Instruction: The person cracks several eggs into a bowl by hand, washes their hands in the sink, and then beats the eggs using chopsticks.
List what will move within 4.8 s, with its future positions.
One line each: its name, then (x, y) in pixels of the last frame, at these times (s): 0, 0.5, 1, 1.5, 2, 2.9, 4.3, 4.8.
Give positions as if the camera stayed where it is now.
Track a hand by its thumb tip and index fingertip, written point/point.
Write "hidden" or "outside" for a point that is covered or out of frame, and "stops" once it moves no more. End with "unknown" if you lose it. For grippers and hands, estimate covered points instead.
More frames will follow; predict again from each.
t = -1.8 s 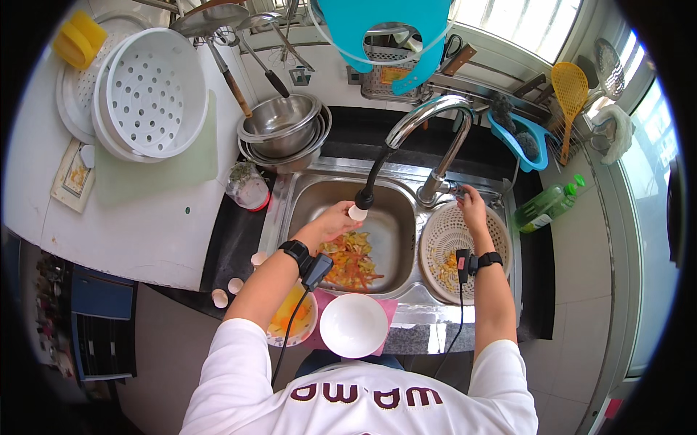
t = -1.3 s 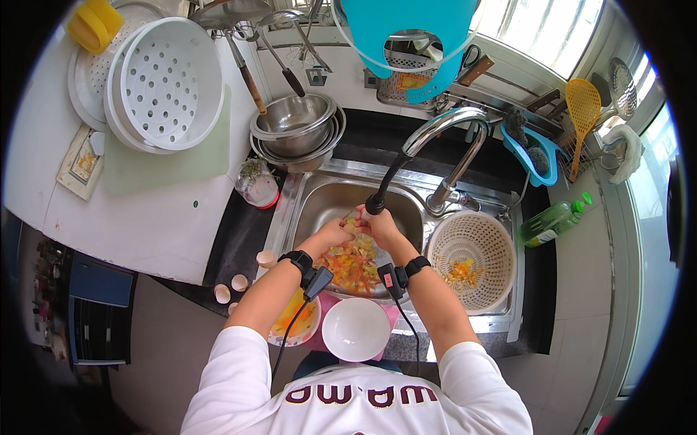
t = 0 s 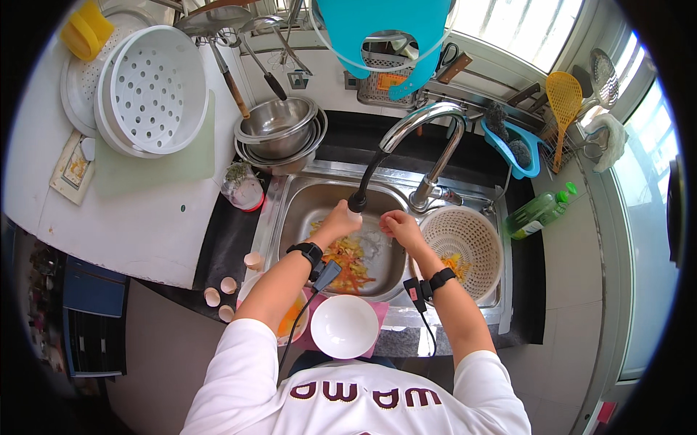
eggshell half: (355, 217) (336, 222) (355, 218) (349, 218) (331, 229) (330, 254) (234, 273) (230, 279)
eggshell half: (227, 313) (227, 313) (227, 313) (227, 313) (227, 313) (227, 313) (226, 308) (216, 292)
left hand: (360, 220)/(351, 212) (336, 233)/(330, 217) (355, 230)/(353, 212) (352, 231)/(352, 206) (323, 236)/(332, 222) (330, 264)/(335, 239) (237, 313)/(221, 298) (227, 295)/(212, 282)
right hand: (386, 217)/(381, 218) (345, 209)/(342, 212) (444, 211)/(448, 202) (450, 211)/(459, 196) (389, 246)/(386, 232) (337, 252)/(333, 232) (240, 278)/(223, 270) (235, 281)/(223, 278)

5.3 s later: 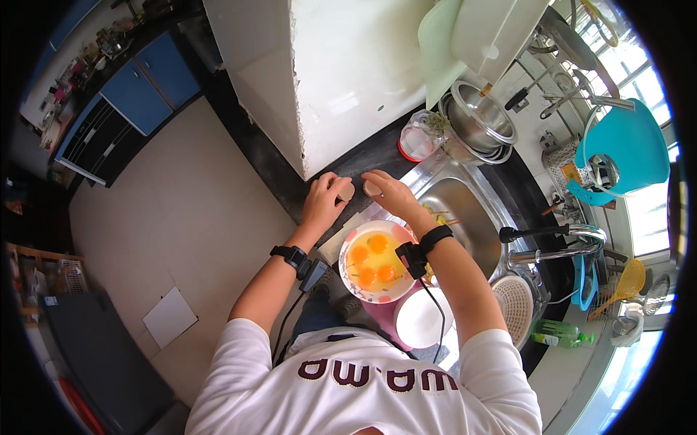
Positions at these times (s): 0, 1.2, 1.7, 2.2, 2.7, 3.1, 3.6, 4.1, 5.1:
eggshell half: (372, 188) (375, 182) (373, 176) (383, 174) (474, 264) (470, 350) (266, 395) hidden hidden
left hand: (343, 202)/(348, 179) (376, 192)/(383, 172) (373, 186)/(379, 165) (386, 187)/(384, 165) (465, 274)/(482, 248) (461, 279)/(480, 265) (452, 257)/(461, 255) (456, 240)/(465, 237) (468, 217)/(470, 223)
right hand: (373, 198)/(365, 177) (467, 279)/(471, 266) (466, 280)/(469, 267) (468, 284)/(471, 272) (476, 282)/(480, 260) (466, 357)/(475, 345) (268, 394)/(270, 399) (365, 386)/(373, 384) (530, 280)/(530, 274)

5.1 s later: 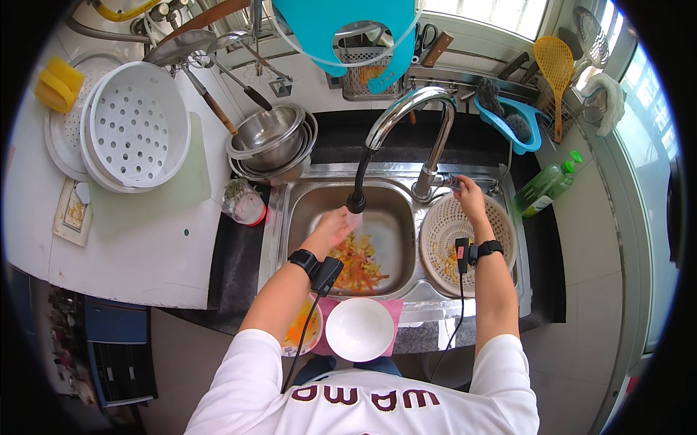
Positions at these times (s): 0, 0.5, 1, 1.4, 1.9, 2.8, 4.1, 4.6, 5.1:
left hand: (345, 207)/(353, 208) (336, 208)/(348, 210) (368, 203)/(374, 203) (349, 227)/(343, 222) (309, 235)/(307, 229) (324, 259)/(334, 243) (126, 385)/(125, 382) (114, 400)/(113, 399) (92, 388)/(91, 387)
right hand: (460, 183)/(456, 178) (348, 205)/(344, 203) (398, 217)/(393, 212) (449, 188)/(453, 176) (411, 231)/(416, 231) (390, 263)/(386, 252) (120, 336)/(121, 337) (96, 352)/(97, 353) (67, 356)/(69, 358)

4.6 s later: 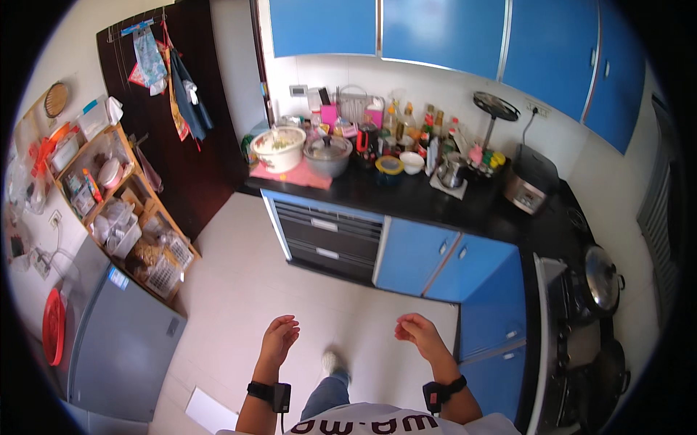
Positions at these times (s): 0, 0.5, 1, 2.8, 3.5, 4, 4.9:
left hand: (290, 327)/(292, 320) (298, 212)/(300, 208) (248, 219)/(246, 217) outside unknown
right hand: (406, 326)/(400, 325) (359, 163)/(356, 163) (338, 97)/(343, 93) outside unknown

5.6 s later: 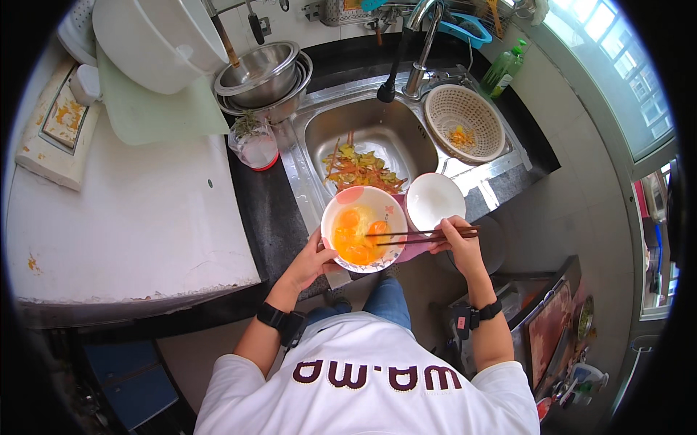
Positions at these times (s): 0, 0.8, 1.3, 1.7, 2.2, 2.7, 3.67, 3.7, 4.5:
pair of dark chopsticks: (423, 235) (422, 242) (425, 236) (428, 246) (421, 231) (417, 246) (418, 247) (418, 244) (429, 253)
right hand: (445, 221)/(438, 229) (445, 228)/(438, 235) (450, 226)/(442, 233) (453, 231)/(442, 238) (448, 228)/(437, 236) (441, 232)/(433, 240) (448, 231)/(438, 236) (448, 232)/(438, 236) (446, 240)/(439, 244)

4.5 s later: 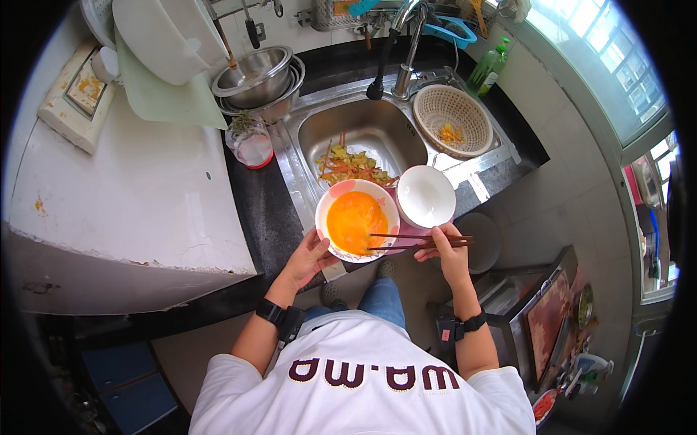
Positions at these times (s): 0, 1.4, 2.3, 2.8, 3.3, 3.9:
floral bowl of eggs: (357, 221) (357, 221) (357, 219) (357, 219) (348, 245) (265, 379)
pair of dark chopsticks: (421, 241) (405, 235) (418, 229) (415, 238) (412, 244) (298, 358)
left hand: (328, 236)/(328, 226) (326, 236)/(329, 227) (328, 236)/(329, 226) (330, 234)/(327, 222) (320, 267)/(318, 252) (258, 407)/(250, 387)
right hand: (438, 227)/(431, 232) (431, 218)/(421, 225) (436, 225)/(428, 232) (439, 223)/(431, 231) (433, 228)/(424, 237) (293, 345)/(300, 347)

